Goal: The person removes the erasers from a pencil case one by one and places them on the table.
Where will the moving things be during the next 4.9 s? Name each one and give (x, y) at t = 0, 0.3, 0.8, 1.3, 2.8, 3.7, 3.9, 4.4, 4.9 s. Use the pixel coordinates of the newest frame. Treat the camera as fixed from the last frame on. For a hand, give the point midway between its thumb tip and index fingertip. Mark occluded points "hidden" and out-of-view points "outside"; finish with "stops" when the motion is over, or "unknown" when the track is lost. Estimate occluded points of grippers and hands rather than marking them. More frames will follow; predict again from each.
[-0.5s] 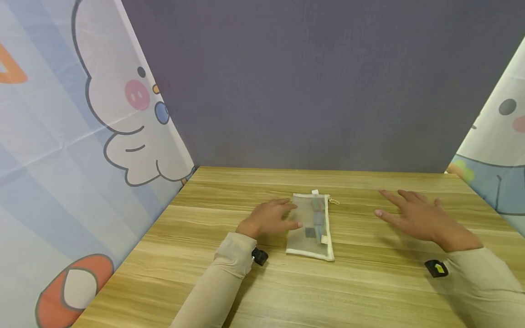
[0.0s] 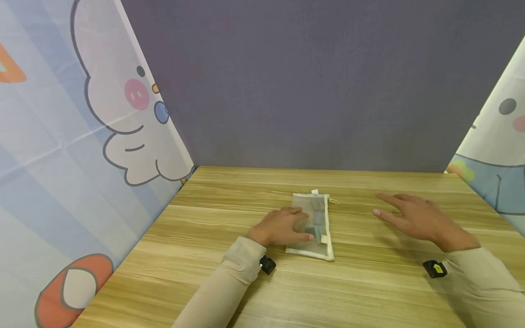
left hand: (313, 229) (315, 226) (319, 232) (322, 229) (327, 232) stops
right hand: (382, 206) (380, 209) (373, 212) (354, 207) (336, 203) (338, 206) (338, 207) stops

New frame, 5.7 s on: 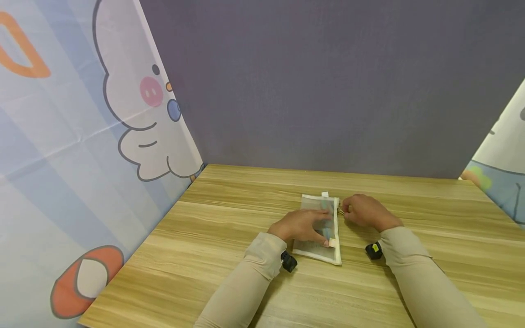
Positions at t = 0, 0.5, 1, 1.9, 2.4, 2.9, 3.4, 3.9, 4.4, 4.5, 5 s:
right hand: (349, 217) (351, 220) (345, 217) (347, 223) (348, 225) (348, 230) (350, 233) (352, 236) (349, 232) (349, 230) (346, 227)

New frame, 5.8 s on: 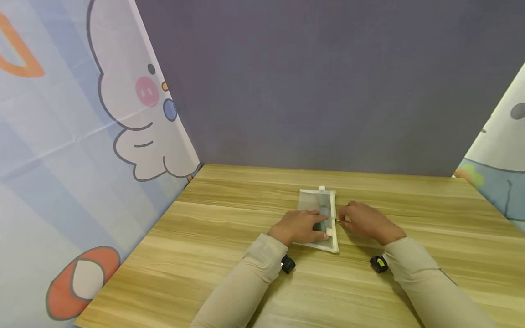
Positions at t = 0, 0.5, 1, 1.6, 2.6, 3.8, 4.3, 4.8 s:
right hand: (345, 228) (344, 232) (345, 240) (348, 246) (352, 261) (341, 234) (343, 228) (343, 229)

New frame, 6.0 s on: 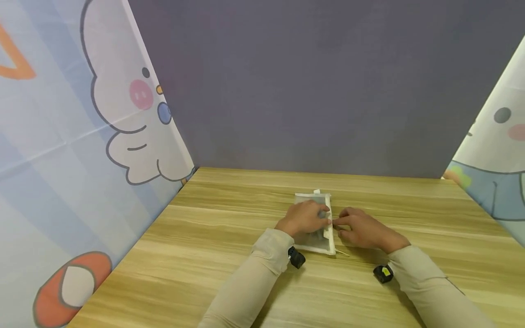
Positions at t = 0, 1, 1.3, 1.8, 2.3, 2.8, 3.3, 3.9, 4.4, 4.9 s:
left hand: (335, 219) (331, 218) (330, 218) (332, 217) (331, 216) (329, 212) (319, 210) stops

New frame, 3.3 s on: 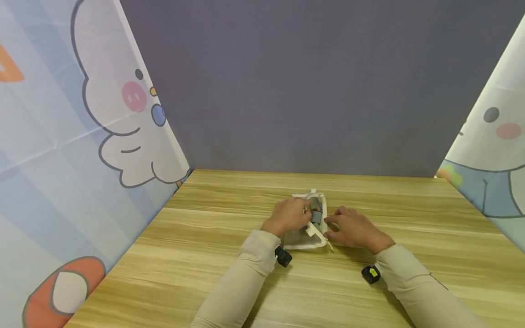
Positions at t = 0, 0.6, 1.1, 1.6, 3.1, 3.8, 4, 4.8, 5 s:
right hand: (326, 232) (325, 233) (326, 232) (327, 232) (330, 231) (330, 230) (329, 227) (327, 218) (324, 218)

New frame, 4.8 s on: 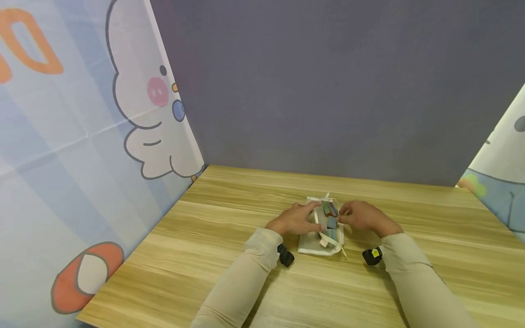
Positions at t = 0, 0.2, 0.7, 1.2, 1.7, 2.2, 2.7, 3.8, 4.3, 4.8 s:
orange and blue eraser: (333, 210) (333, 210) (334, 210) (335, 209) (339, 211) (340, 211) (340, 212) (342, 214) (346, 214) (355, 215)
right hand: (341, 221) (338, 221) (339, 221) (342, 220) (345, 219) (346, 221) (345, 221) (349, 220) (354, 218) (364, 217)

